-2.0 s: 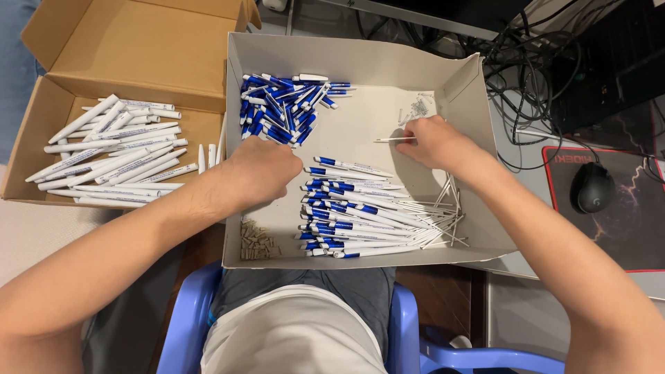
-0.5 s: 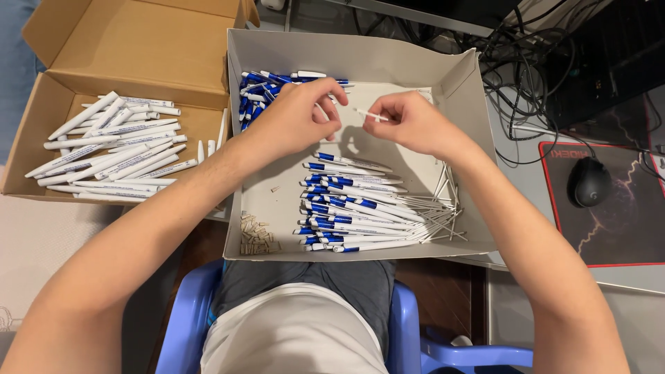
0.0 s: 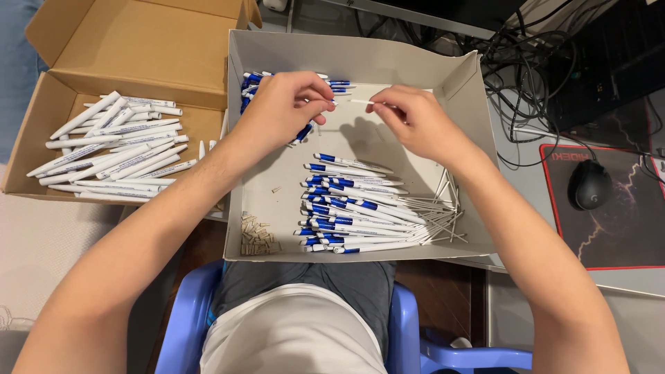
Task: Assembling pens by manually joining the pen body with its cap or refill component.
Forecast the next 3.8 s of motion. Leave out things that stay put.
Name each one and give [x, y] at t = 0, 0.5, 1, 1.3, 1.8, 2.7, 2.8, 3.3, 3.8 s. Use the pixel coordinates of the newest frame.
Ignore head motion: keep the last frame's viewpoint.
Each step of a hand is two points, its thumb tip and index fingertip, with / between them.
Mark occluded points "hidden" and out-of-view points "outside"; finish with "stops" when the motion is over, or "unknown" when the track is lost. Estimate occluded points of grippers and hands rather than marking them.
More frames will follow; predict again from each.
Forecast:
thin white ink refill: [372, 103] [366, 111] [367, 111] [374, 117] [379, 126] [378, 118] stops
small metal spring: [335, 101] [342, 110] [343, 109] [349, 117] [352, 125] [355, 118] stops
left hand: [320, 109]/[331, 102] [328, 113]/[339, 107] [328, 113]/[340, 107] [339, 123]/[348, 117] [339, 123]/[334, 134] [248, 71]/[244, 75] [206, 76]/[204, 82] [206, 145]/[184, 158] [192, 151]/[194, 168]
right hand: [378, 105]/[367, 108] [371, 112]/[359, 118] [373, 112]/[362, 118] [370, 121]/[360, 115] [363, 122]/[359, 127] [374, 120]/[371, 124] stops

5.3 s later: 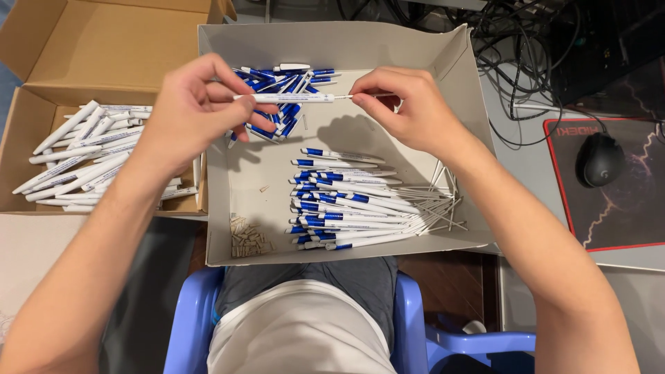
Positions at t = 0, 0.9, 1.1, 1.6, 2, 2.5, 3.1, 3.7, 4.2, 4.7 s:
white pen barrel: [285, 98] [325, 107] [301, 82] [289, 78] [287, 74] [271, 76] [261, 85] [260, 68] [264, 66] [300, 97]
blue pen cap with white clip: hidden hidden hidden hidden [286, 128] [286, 128] [286, 124] [274, 113] [272, 108] [300, 113]
small beige plastic insert: [263, 188] [263, 188] [263, 188] [263, 188] [263, 188] [263, 188] [263, 188] [263, 188] [297, 153] [344, 103]
left hand: [256, 104]/[243, 101] [316, 125]/[322, 122] [299, 109]/[289, 101] [281, 107]/[296, 97] [280, 102]/[292, 100] [270, 102]/[278, 100] [259, 110]/[269, 109] [274, 104]/[262, 97] [277, 101]/[264, 94] [308, 129]/[294, 116]
right hand: [357, 95]/[354, 101] [385, 92]/[367, 57] [368, 96]/[355, 100] [307, 137]/[308, 126] [321, 112]/[336, 127] [379, 110]/[387, 118] [306, 132]/[309, 121] [292, 142]/[296, 142] [256, 180]/[263, 179] [350, 100]/[347, 94]

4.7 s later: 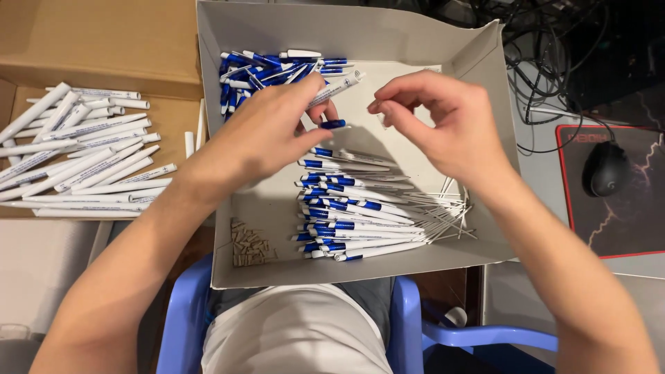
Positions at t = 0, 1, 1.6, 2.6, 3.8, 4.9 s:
white pen barrel: [321, 96] [334, 106] [337, 110] [329, 92] [335, 103] [326, 112]
blue pen cap with white clip: [332, 124] [352, 134] [352, 137] [397, 106] [411, 105] [394, 114]
left hand: [327, 133]/[313, 117] [345, 143]/[319, 128] [344, 146]/[321, 136] [345, 96]/[310, 114] [338, 105]/[346, 105] [332, 120]/[342, 111]
right hand: [381, 105]/[379, 98] [366, 129]/[365, 129] [362, 131]/[365, 130] [394, 110]/[398, 99] [393, 107]/[395, 97] [381, 115]/[383, 100]

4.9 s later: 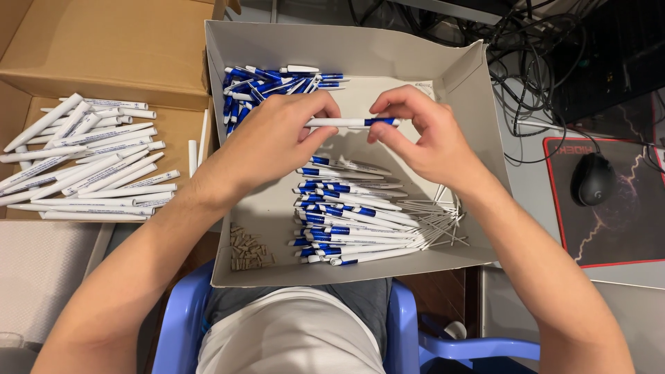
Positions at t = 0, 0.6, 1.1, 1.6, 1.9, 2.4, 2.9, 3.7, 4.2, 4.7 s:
right hand: [373, 126]/[373, 112] [385, 108]/[376, 135] [377, 120]/[371, 129] [377, 130]/[376, 117] [378, 119]/[371, 141] [378, 127]/[372, 127] [373, 135]/[370, 126] [374, 131]/[371, 131] [374, 138]/[372, 123] [372, 137]/[371, 121]

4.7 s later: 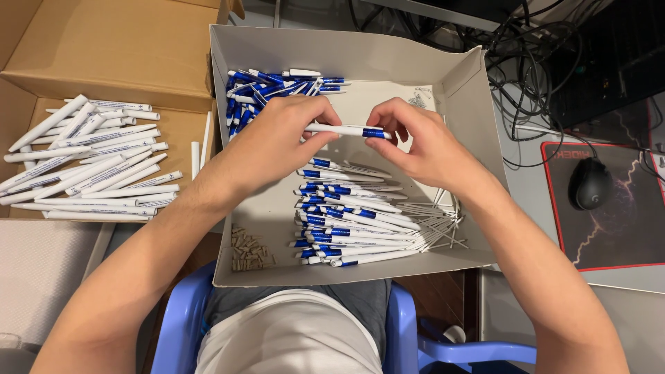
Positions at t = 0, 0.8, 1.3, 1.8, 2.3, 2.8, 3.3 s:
white pen barrel: [320, 128] [323, 129] [332, 128] [390, 157] [389, 222] [386, 226] [386, 226]
blue pen cap with white clip: [376, 133] [376, 132] [380, 106] [364, 115] [340, 214] stops
left hand: [330, 136]/[336, 130] [333, 135]/[334, 131] [336, 138]/[342, 134] [315, 144]/[312, 139] [262, 203]/[256, 208] [270, 206]/[257, 229] [259, 205]/[248, 222]
right hand: [372, 140]/[372, 124] [373, 136]/[371, 136] [374, 127]/[369, 112] [371, 130]/[366, 103] [348, 228]/[349, 220] [369, 167]/[368, 161] [386, 135]/[389, 135]

